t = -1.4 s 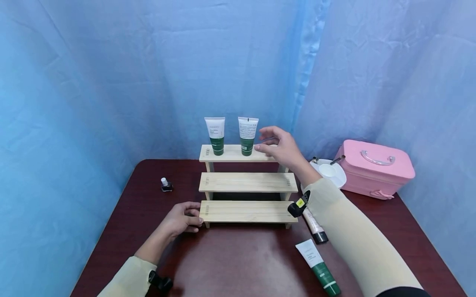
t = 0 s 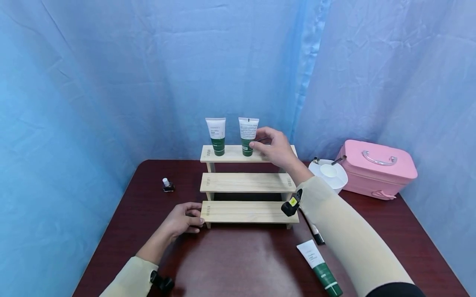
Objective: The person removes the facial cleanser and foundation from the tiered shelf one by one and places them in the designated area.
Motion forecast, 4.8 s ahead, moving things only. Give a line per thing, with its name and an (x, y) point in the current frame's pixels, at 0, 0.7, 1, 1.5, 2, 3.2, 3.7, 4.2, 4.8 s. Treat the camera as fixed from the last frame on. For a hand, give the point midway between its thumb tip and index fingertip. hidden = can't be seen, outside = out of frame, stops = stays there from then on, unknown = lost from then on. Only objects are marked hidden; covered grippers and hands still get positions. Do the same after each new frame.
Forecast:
white and green facial cleanser tube: (248, 136) (271, 140) (290, 157) (317, 200) (336, 238) (347, 270) (346, 270) (347, 270) (341, 269)
right hand: (254, 140) (277, 143) (296, 160) (324, 200) (345, 236) (359, 269) (358, 268) (359, 266) (330, 219)

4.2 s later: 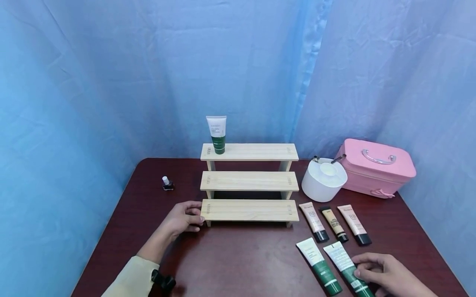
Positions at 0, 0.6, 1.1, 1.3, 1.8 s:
right hand: (357, 264) (330, 218) (273, 168) (256, 155) (234, 141)

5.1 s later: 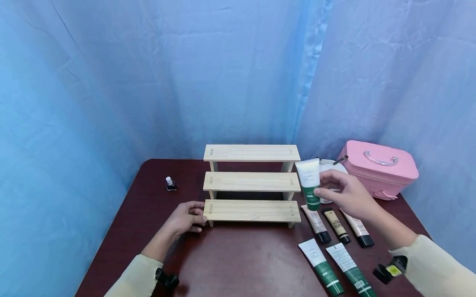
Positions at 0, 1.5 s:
white and green facial cleanser tube: (310, 184) (379, 268)
right hand: (317, 186) (387, 263)

